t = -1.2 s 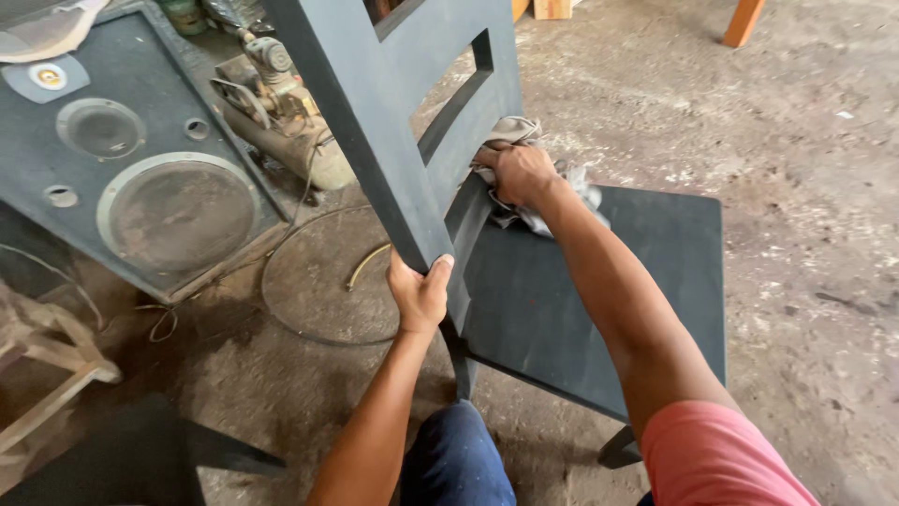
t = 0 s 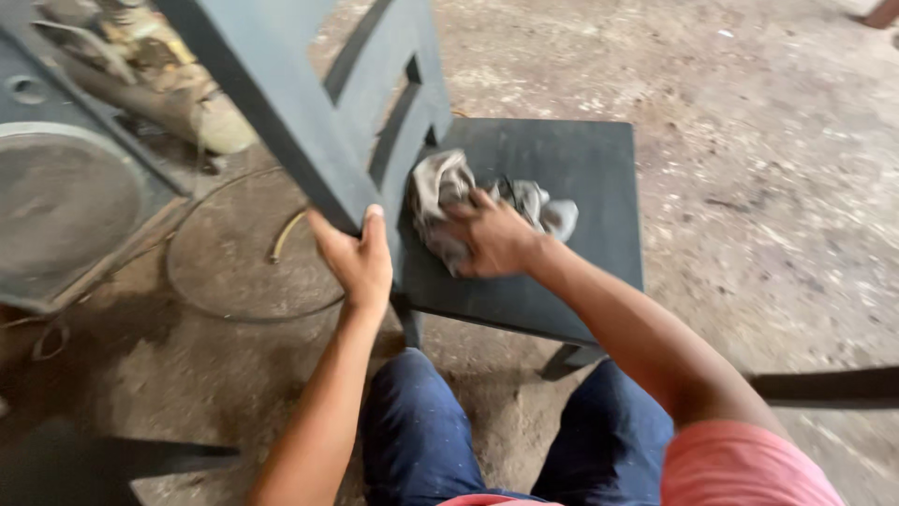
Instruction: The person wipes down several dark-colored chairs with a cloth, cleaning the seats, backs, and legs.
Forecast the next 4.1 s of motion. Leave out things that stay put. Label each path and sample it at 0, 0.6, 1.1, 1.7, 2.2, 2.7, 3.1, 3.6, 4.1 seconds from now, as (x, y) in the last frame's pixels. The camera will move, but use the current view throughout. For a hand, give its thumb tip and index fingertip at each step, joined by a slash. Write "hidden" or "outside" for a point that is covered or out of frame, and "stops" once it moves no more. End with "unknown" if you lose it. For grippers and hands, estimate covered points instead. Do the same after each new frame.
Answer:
gray cleaning cloth: (478, 211) (637, 316) (631, 215) (673, 220) (557, 418) outside outside hidden hidden
dark gray slat-back wooden chair: (421, 176) (421, 199) (475, 174) (470, 158) (397, 190) (397, 190) (397, 190) (397, 190) (396, 264)
left hand: (382, 217)/(342, 197) (338, 193)/(288, 179) (555, 236)/(536, 189) (560, 238)/(539, 205) (474, 468)/(457, 432) outside outside unknown
right hand: (466, 265)/(446, 223) (651, 320)/(671, 284) (613, 231)/(635, 210) (679, 228)/(672, 213) (601, 468)/(582, 442) outside outside unknown

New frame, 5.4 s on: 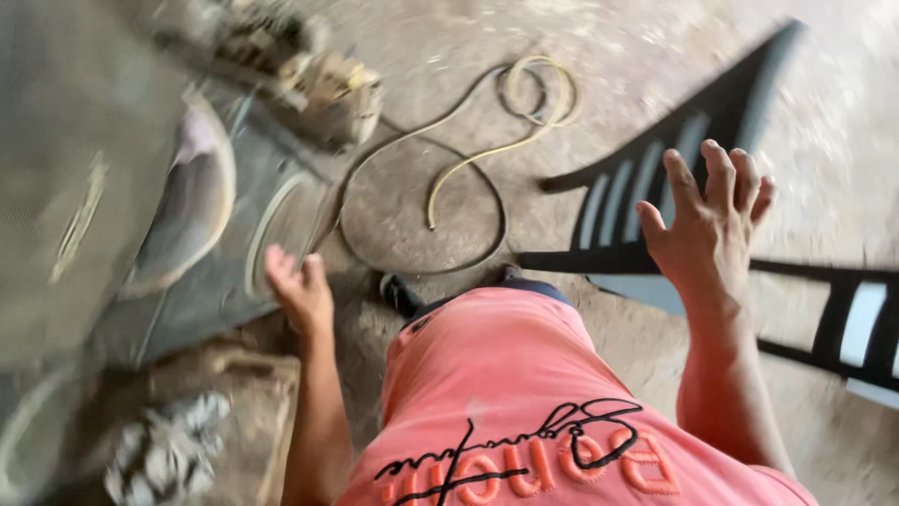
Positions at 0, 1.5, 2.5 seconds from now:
dark gray slat-back wooden chair: (639, 225) hidden (684, 286)
left hand: (314, 266)/(275, 255) (642, 308)/(640, 303) (467, 218)/(465, 221)

